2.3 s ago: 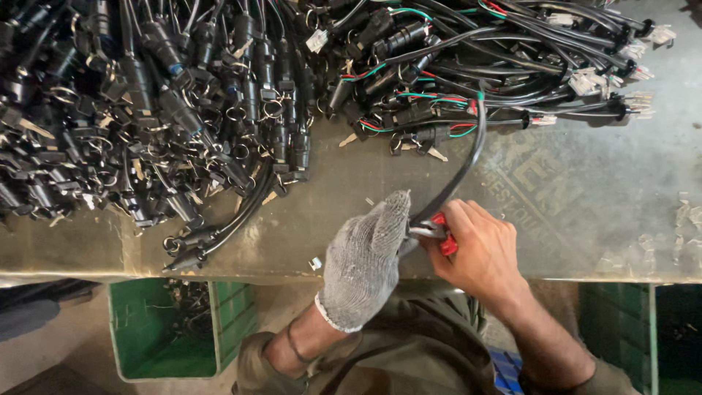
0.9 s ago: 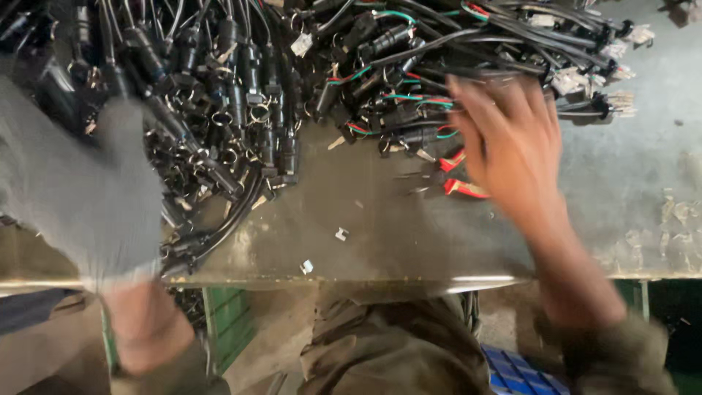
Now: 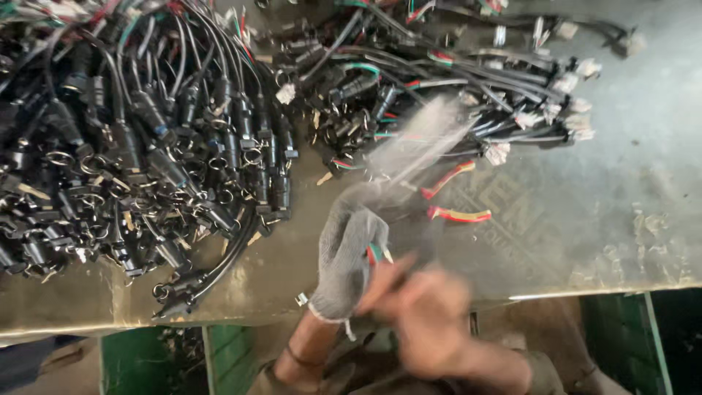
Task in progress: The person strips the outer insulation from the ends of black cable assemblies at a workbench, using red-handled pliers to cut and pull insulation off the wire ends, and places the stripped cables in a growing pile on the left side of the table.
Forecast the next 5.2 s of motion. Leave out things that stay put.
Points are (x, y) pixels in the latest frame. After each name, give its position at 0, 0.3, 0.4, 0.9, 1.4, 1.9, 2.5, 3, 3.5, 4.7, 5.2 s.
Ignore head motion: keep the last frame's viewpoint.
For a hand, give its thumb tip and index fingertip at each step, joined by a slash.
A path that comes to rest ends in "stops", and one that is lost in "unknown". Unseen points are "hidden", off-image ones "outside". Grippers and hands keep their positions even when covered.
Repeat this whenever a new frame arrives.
red-handled pliers: (439, 203) (439, 203) (439, 203) (439, 203) (439, 203) (439, 203) (439, 203) (439, 203) (439, 203) (419, 247) (422, 249)
black key-switch cable assembly: (397, 203) (354, 251) (352, 249) (490, 293) (367, 168) (307, 248) (330, 215) (319, 287) (368, 146) (435, 195) (431, 185)
left hand: (386, 239)/(398, 222) (352, 228)/(356, 210) (321, 239)/(329, 220) (465, 319)/(470, 305) (378, 239)/(388, 219) (397, 253)/(372, 210) (397, 250)/(383, 206) (400, 297)/(410, 271) (392, 237)/(396, 205) (413, 284)/(387, 210) (406, 285)/(383, 214)
right hand: (394, 260)/(411, 248) (380, 287)/(372, 275) (367, 270)/(379, 265) (617, 243)/(561, 280) (415, 219)/(412, 184) (415, 244)/(403, 222) (417, 247)/(404, 245) (421, 288)/(390, 281) (403, 252)/(409, 212) (416, 252)/(416, 232) (413, 259)/(414, 238)

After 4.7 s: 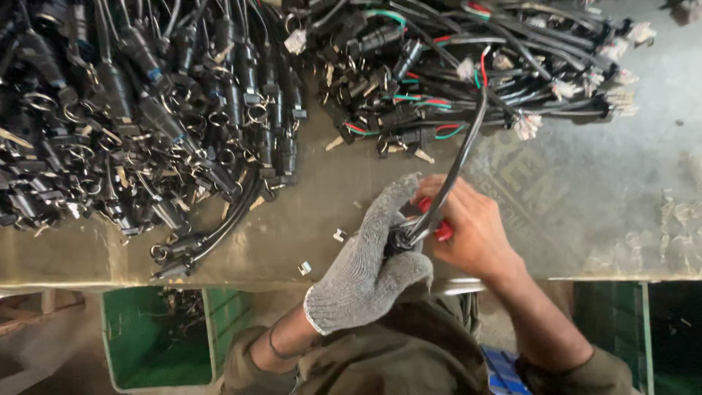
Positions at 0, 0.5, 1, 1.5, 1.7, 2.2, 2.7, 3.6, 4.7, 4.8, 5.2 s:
red-handled pliers: (432, 222) (435, 223) (436, 237) (426, 239) (435, 245) (427, 197) (444, 179) stops
black key-switch cable assembly: (457, 167) (454, 156) (460, 149) (466, 161) (482, 215) (412, 140) hidden hidden hidden hidden hidden
black key-switch cable assembly: hidden hidden hidden hidden hidden hidden (448, 113) (389, 197) (477, 227) (469, 214) (412, 164)
left hand: (425, 259)/(403, 180) (417, 260)/(398, 184) (390, 241)/(396, 199) (407, 265)/(402, 205) (414, 287)/(424, 223) (342, 213)/(322, 177) (405, 180)/(384, 100) (422, 265)/(428, 216) (455, 255)/(427, 218) (444, 234)/(424, 208) (387, 215)/(413, 208)
right hand: (428, 226)/(430, 205) (422, 233)/(426, 211) (422, 239)/(439, 224) (409, 241)/(421, 221) (407, 241)/(414, 224) (408, 212)/(433, 174) (483, 114)/(468, 110) (426, 260)/(414, 243) outside/(600, 197) (686, 146)/(591, 198) (531, 80)/(460, 70)

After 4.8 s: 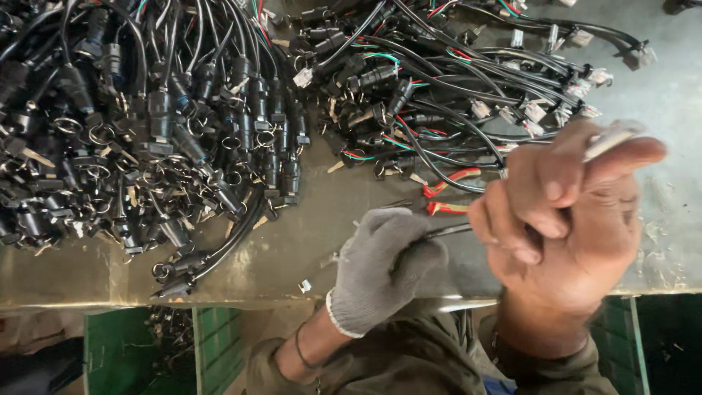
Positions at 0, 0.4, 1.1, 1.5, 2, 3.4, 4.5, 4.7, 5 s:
red-handled pliers: (437, 200) (437, 200) (437, 200) (437, 200) (437, 200) (455, 195) (420, 245) (425, 251) (415, 252)
black key-switch cable assembly: (461, 228) (407, 185) (303, 266) (318, 226) (359, 158) (427, 145) (442, 158) stops
left hand: (438, 248)/(419, 224) (385, 231)/(409, 226) (401, 264)/(388, 248) (402, 252)/(385, 229) (401, 238)/(394, 214) (387, 239)/(399, 219) (398, 261)/(379, 216) (389, 255)/(384, 219) (382, 253)/(386, 213)
right hand: (637, 165)/(565, 210) (508, 111)/(448, 104) (415, 247)/(405, 221) (421, 254)/(411, 221) (418, 236)/(405, 234) (455, 213)/(457, 193) (410, 254)/(414, 231) (416, 258)/(427, 240) (403, 260)/(412, 239)

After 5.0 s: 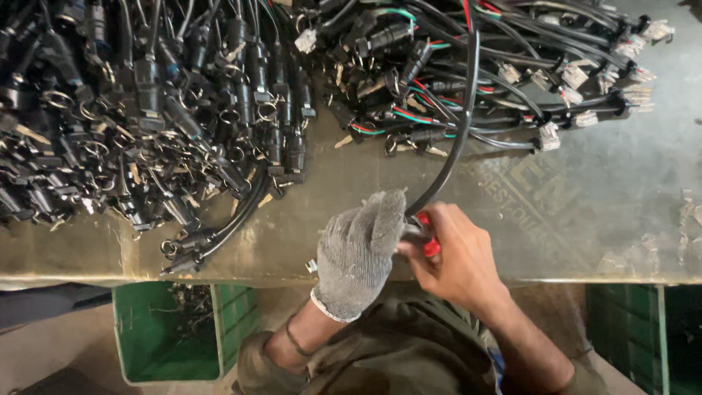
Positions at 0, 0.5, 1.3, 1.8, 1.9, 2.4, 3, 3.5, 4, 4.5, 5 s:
red-handled pliers: (427, 235) (432, 234) (443, 185) stops
black key-switch cable assembly: (464, 129) (507, 183) hidden hidden hidden hidden hidden hidden hidden hidden hidden
black key-switch cable assembly: hidden hidden hidden (445, 199) (394, 172) (438, 178) (387, 224) (533, 319) (414, 130) (319, 219) (334, 157)
left hand: (392, 234)/(396, 193) (411, 271)/(407, 204) (196, 132)/(121, 90) (397, 237)/(410, 211) (352, 232)/(376, 221) (421, 206)/(442, 202) (315, 194)/(358, 190) (500, 327)/(495, 319) (397, 233)/(406, 221) (414, 229)/(388, 190) (409, 229)/(407, 194)
right hand: (415, 241)/(424, 219) (418, 238)/(421, 217) (431, 128)/(441, 100) (466, 196)/(473, 169) (475, 168)/(513, 148) (454, 221)/(430, 239) (403, 239)/(424, 243) (641, 265)/(606, 268) (444, 186)/(440, 159) (430, 220)/(419, 195) (430, 223)/(419, 199)

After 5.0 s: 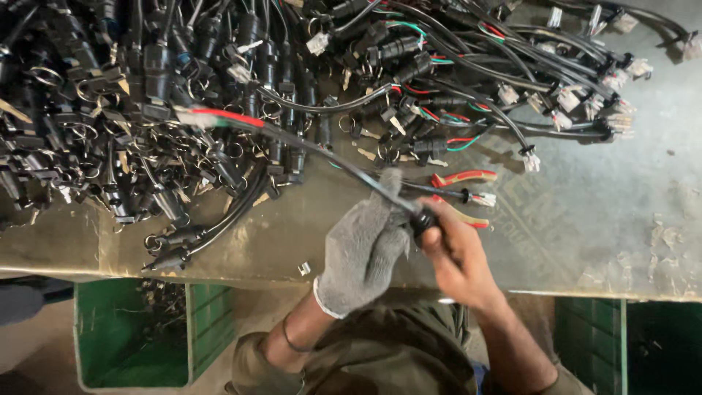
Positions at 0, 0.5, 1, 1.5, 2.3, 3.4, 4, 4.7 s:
red-handled pliers: (443, 192) (443, 192) (443, 192) (464, 199) (488, 207) (430, 239) (422, 239) (419, 218)
black key-switch cable assembly: (335, 160) (322, 196) (361, 158) (370, 146) (442, 137) (466, 150) (475, 148) (473, 146)
left hand: (406, 236)/(407, 202) (403, 263)/(415, 232) (402, 253)/(408, 244) (352, 228)/(366, 214) (394, 249)/(402, 214) (403, 252)/(391, 204) (395, 247)/(396, 192) (381, 239)/(364, 190)
right hand: (424, 232)/(414, 207) (407, 252)/(405, 255) (400, 258)/(386, 231) (401, 192)/(411, 175) (454, 224)/(458, 207) (425, 242)/(432, 225) (405, 242)/(420, 225) (407, 225)/(422, 206)

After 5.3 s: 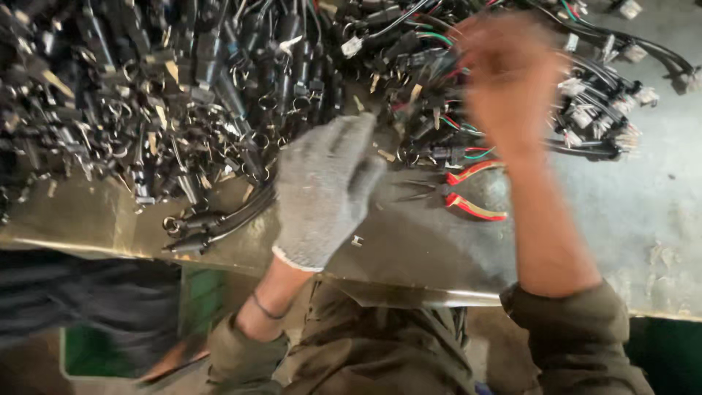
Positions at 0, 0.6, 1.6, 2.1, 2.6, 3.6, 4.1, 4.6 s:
black key-switch cable assembly: (466, 66) (550, 144) (422, 209) (557, 289) (412, 136) (353, 194) (363, 173) (309, 261)
left hand: (382, 168)/(363, 119) (455, 221)/(453, 199) (404, 200)/(422, 191) (502, 312)/(512, 285) (403, 207)/(419, 189) (429, 229)/(415, 207) (424, 241)/(421, 203) (420, 281)/(427, 267)
right hand: (478, 48)/(467, 40) (539, 159)/(520, 155) (431, 233)/(424, 223) outside/(651, 290) (409, 224)/(411, 189) (441, 240)/(434, 210) (424, 236)/(417, 232) (423, 274)/(397, 247)

